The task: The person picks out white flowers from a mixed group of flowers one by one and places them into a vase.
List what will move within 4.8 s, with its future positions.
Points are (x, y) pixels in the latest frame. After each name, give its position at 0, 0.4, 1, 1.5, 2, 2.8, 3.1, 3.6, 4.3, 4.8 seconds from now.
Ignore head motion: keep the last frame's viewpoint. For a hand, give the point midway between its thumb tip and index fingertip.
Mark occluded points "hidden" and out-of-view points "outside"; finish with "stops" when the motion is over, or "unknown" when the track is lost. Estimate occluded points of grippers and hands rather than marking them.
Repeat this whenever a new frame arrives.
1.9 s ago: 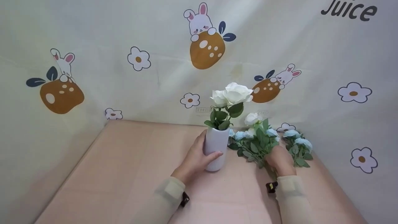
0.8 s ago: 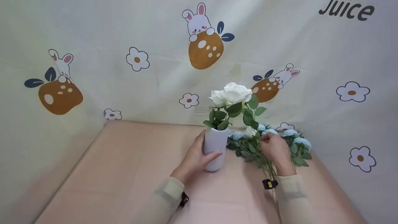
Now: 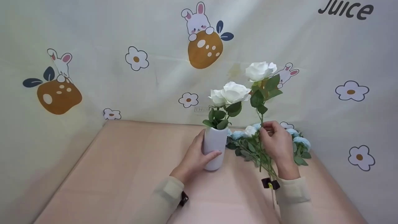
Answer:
large white rose: (262, 93) (269, 87) (311, 91) (339, 100) (342, 107) (309, 110) (295, 108) (268, 86) (252, 97) (226, 107)
right hand: (259, 128) (260, 124) (268, 120) (272, 118) (269, 120) (247, 124) (239, 123) (230, 117) (223, 122) (218, 130)

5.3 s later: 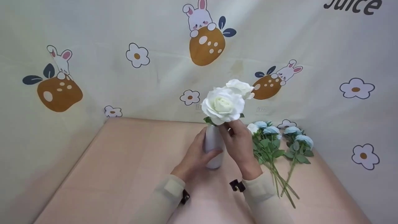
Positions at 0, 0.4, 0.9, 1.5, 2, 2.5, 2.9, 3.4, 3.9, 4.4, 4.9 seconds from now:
large white rose: (223, 108) (224, 104) (232, 106) (228, 110) (232, 106) stops
right hand: (218, 125) (217, 125) (222, 126) (222, 125) (223, 126) (236, 125) (253, 129) (264, 138) (269, 155) (270, 159) (270, 160)

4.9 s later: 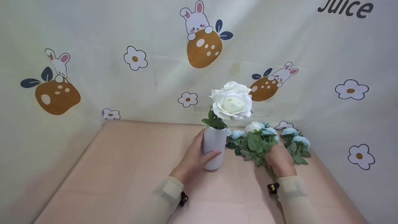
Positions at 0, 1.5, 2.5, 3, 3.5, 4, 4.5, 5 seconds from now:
smaller white rose: (258, 137) (261, 110) (296, 100) (313, 101) (330, 107) (334, 112) (339, 118) (333, 119)
right hand: (268, 161) (263, 134) (271, 123) (275, 120) (283, 119) (282, 121) (283, 121) (276, 122)

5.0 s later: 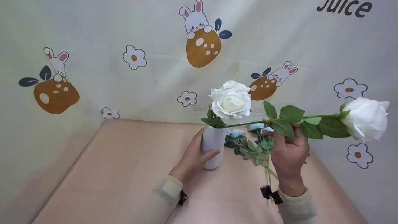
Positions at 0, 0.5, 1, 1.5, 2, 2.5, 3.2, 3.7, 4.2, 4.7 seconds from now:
smaller white rose: (331, 117) (314, 115) (288, 99) (258, 102) (255, 108) (256, 108) (244, 103) (245, 103) (248, 101) (241, 97)
right hand: (275, 121) (263, 121) (249, 115) (227, 125) (233, 123) (237, 121) (223, 128) (225, 124) (231, 119) (228, 125)

